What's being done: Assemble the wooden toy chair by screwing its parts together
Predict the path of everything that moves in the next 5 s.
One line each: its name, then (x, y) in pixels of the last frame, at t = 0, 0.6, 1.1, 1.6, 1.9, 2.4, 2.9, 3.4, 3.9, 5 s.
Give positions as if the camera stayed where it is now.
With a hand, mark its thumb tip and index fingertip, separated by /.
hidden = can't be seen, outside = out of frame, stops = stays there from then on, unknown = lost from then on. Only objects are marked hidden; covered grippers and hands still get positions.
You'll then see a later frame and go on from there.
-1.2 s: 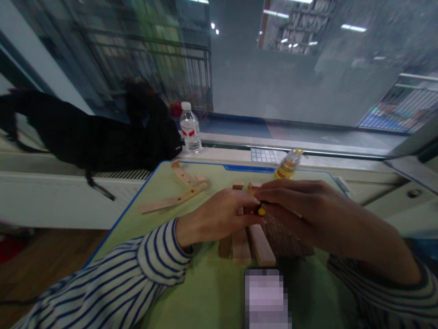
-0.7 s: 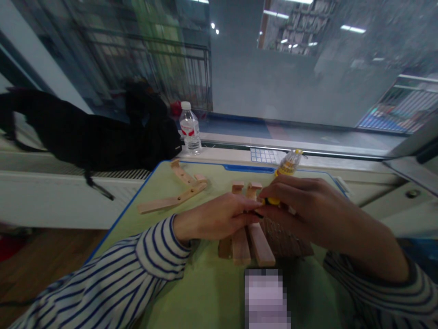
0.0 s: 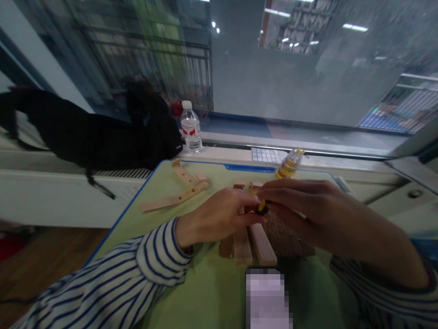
left hand: (265, 220)/(261, 222) (262, 218)/(265, 223) (266, 218)/(260, 221) (262, 216)/(269, 226) (262, 218)/(265, 222) (263, 219)/(261, 222) (259, 218)/(264, 228) (246, 211)/(246, 215) (243, 212)/(239, 214) (256, 190)/(266, 187)
right hand: (275, 214)/(257, 201) (268, 212)/(264, 204) (270, 214)/(251, 194) (268, 211)/(264, 204) (267, 209)/(266, 206) (273, 214)/(255, 203) (265, 214)/(260, 208) (268, 214)/(249, 192) (280, 217)/(251, 198) (282, 210)/(259, 197)

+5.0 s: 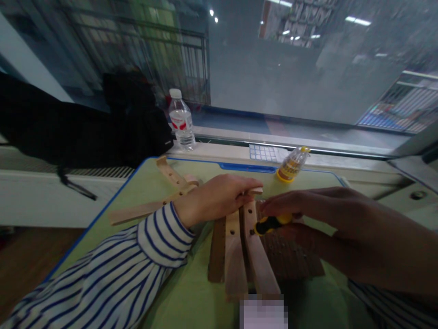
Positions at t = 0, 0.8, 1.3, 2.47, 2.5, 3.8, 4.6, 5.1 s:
yellow and black screwdriver: (273, 222) (273, 221) (266, 219) (262, 227) (262, 228) (264, 218) (263, 222) (265, 227)
left hand: (255, 196)/(266, 192) (253, 199)/(264, 194) (255, 203)/(263, 199) (255, 204)/(265, 197) (255, 203)/(265, 196) (256, 203)/(261, 202) (255, 204)/(266, 198) unknown
right hand: (290, 232)/(260, 214) (279, 234)/(265, 219) (282, 232)/(250, 209) (278, 237)/(245, 214) (279, 237)/(246, 216) (279, 229)/(255, 211) (272, 237)/(254, 220) (271, 242)/(258, 223)

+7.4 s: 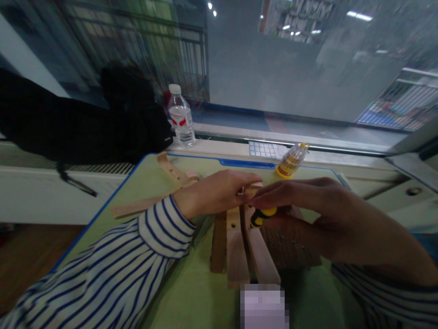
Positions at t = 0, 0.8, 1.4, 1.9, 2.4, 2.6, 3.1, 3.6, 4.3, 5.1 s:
yellow and black screwdriver: (262, 216) (268, 213) (270, 203) (268, 207) (272, 205) (271, 205) (272, 205) (270, 210) (270, 209) (267, 210)
left hand: (253, 199)/(266, 192) (249, 188)/(256, 177) (268, 221)/(258, 217) (271, 221)/(256, 211) (270, 224)/(262, 220) (267, 226)/(265, 220) (270, 227)/(262, 212) (268, 228)/(259, 217) (266, 228)/(263, 218) (264, 225)/(259, 220)
right hand: (272, 224)/(257, 216) (271, 225)/(266, 216) (274, 215)/(262, 201) (275, 215)/(255, 204) (271, 215)/(268, 207) (268, 216)/(270, 207) (268, 219)/(267, 207) (277, 218)/(267, 219) (266, 222)/(264, 212) (271, 216)/(257, 213)

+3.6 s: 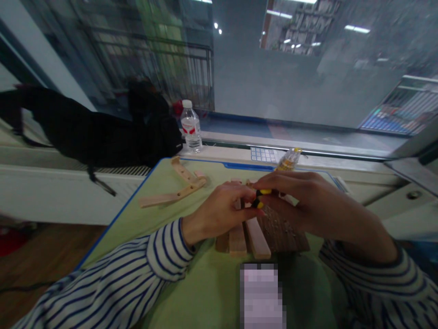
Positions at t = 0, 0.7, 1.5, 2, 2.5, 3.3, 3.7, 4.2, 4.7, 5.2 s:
right hand: (266, 201)/(259, 203) (258, 205)/(257, 199) (262, 201)/(252, 200) (259, 204)/(248, 195) (266, 207)/(246, 192) (263, 206)/(250, 197) (264, 207)/(249, 194) (265, 206)/(256, 204) (262, 208)/(253, 198) (265, 210)/(251, 203)

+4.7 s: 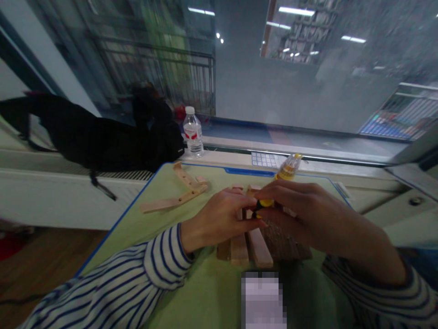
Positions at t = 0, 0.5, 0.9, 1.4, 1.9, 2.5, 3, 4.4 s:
right hand: (264, 215)/(255, 205) (267, 217)/(253, 210) (262, 216)/(255, 208) (262, 217)/(254, 209) (262, 214)/(261, 214) (261, 214)/(255, 204) (262, 214)/(250, 203) (265, 212)/(254, 205)

